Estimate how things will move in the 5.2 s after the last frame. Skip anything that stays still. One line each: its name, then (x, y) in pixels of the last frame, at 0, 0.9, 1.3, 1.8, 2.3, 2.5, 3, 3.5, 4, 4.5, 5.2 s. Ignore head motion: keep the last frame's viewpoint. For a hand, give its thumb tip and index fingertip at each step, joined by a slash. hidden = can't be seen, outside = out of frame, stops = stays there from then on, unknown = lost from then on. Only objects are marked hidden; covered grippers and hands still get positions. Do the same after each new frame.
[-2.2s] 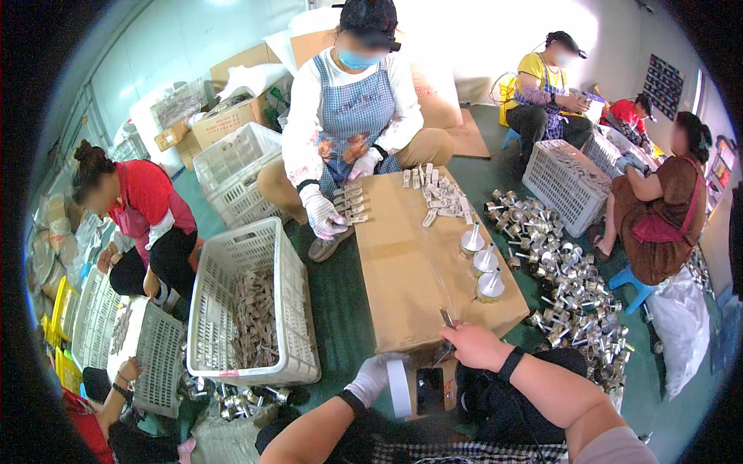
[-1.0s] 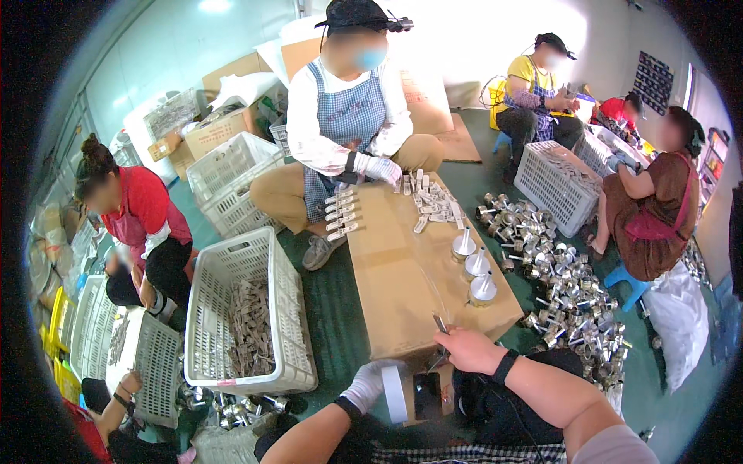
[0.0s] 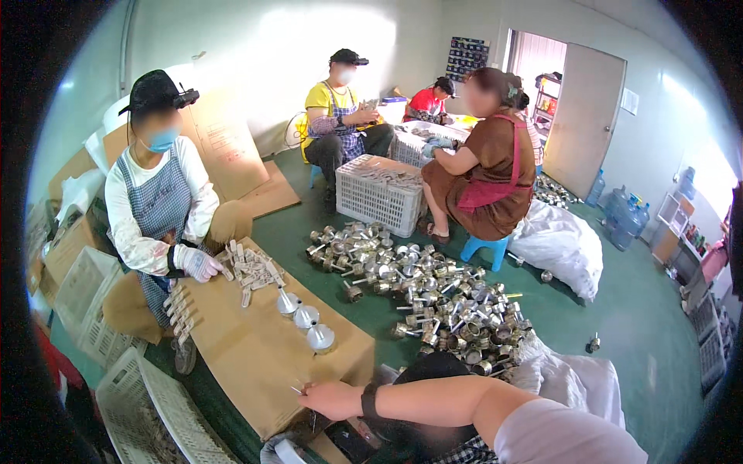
roll of clear tape: (289, 454) (320, 450) (325, 441) (325, 442) (320, 451) (319, 453) (319, 454) (320, 453) (317, 455) stops
small metal cutting knife: (298, 392) (314, 379) (314, 376) (314, 376) (310, 379) stops
left hand: (269, 451)/(286, 448) (313, 439)/(310, 428) (304, 423)/(312, 417) (309, 427)/(312, 418) (303, 433)/(306, 426) (300, 435)/(305, 428) (298, 435)/(303, 427) (296, 435)/(303, 426) (296, 437)/(305, 429) (312, 445)/(304, 432) (310, 446)/(303, 431)
right hand: (322, 413)/(308, 405) (344, 402)/(326, 394) (346, 397)/(325, 389) (346, 398)/(326, 390) (341, 401)/(320, 392) (340, 401)/(320, 395) (341, 402)/(320, 397) (340, 404)/(319, 397) (341, 401)/(323, 396) (340, 405)/(318, 396) (339, 405)/(317, 395)

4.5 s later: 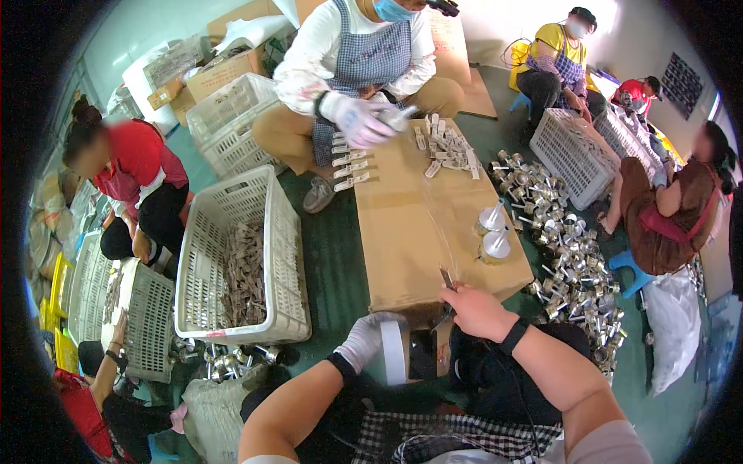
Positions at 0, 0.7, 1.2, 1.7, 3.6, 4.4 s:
left hand: (401, 339)/(402, 323) (398, 339)/(401, 322) (397, 339)/(398, 323) (397, 338)/(399, 322) (396, 338)/(399, 323) (394, 325)/(403, 316)
right hand: (460, 319)/(447, 299) (459, 318)/(447, 297) (460, 313)/(450, 301) (459, 314)/(450, 301) (460, 314)/(449, 301) (443, 322)/(439, 302)

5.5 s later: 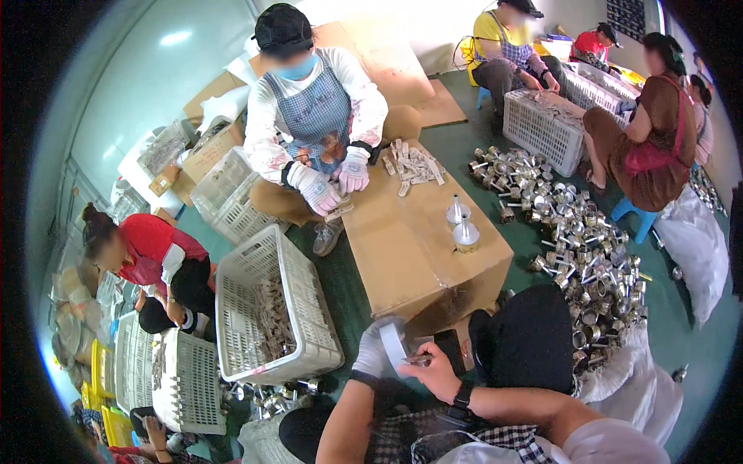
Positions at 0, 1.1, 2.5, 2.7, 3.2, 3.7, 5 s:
roll of clear tape: (395, 347) (399, 350) (398, 354) (401, 352) (402, 351) (401, 354) (421, 358)
small metal cutting knife: (419, 360) (421, 356) (425, 366) (425, 365) (426, 361) (424, 362) (442, 329)
left hand: (384, 328)/(393, 324) (392, 332)/(397, 324) (394, 328)/(401, 327) (393, 326)/(402, 324) (402, 331)/(399, 319) (398, 330)/(405, 325) (411, 336)/(419, 332)
right hand: (403, 371)/(416, 362) (406, 365)/(418, 358) (409, 381)/(423, 368) (410, 376)/(422, 366) (411, 370)/(423, 360) (411, 373)/(420, 363) (432, 355)/(447, 340)

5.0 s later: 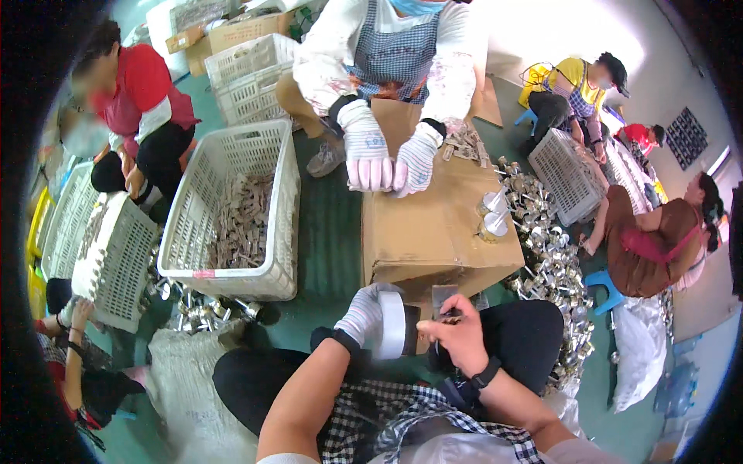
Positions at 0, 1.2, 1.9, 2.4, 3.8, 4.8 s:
roll of clear tape: (391, 325) (401, 326) (401, 347) (409, 317) (361, 255) (364, 259)
small metal cutting knife: (443, 304) (411, 249) (436, 253) (444, 225) (412, 223) (419, 217)
left hand: (390, 297)/(399, 296) (396, 308)/(405, 295) (399, 332)/(409, 321) (425, 304)/(425, 286) (351, 220)/(366, 218) (354, 216)/(374, 215)
right hand: (423, 327)/(443, 316) (395, 264)/(409, 270) (424, 278)/(438, 282) (433, 263)/(439, 246) (401, 275)/(408, 254) (405, 265)/(411, 241)

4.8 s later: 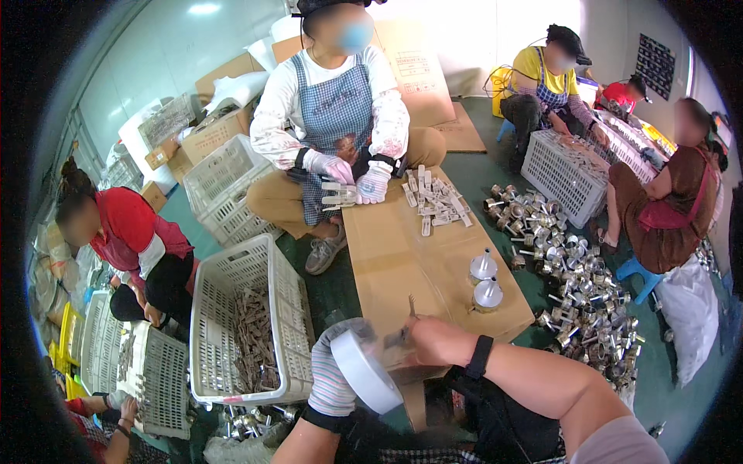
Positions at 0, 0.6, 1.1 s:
small metal cutting knife: (412, 309) (419, 304) (434, 289)
left hand: (340, 339)/(359, 331) (351, 340)/(359, 330) (375, 352)/(364, 331)
right hand: (409, 361)/(410, 334) (415, 356)/(418, 328) (427, 340)/(435, 311)

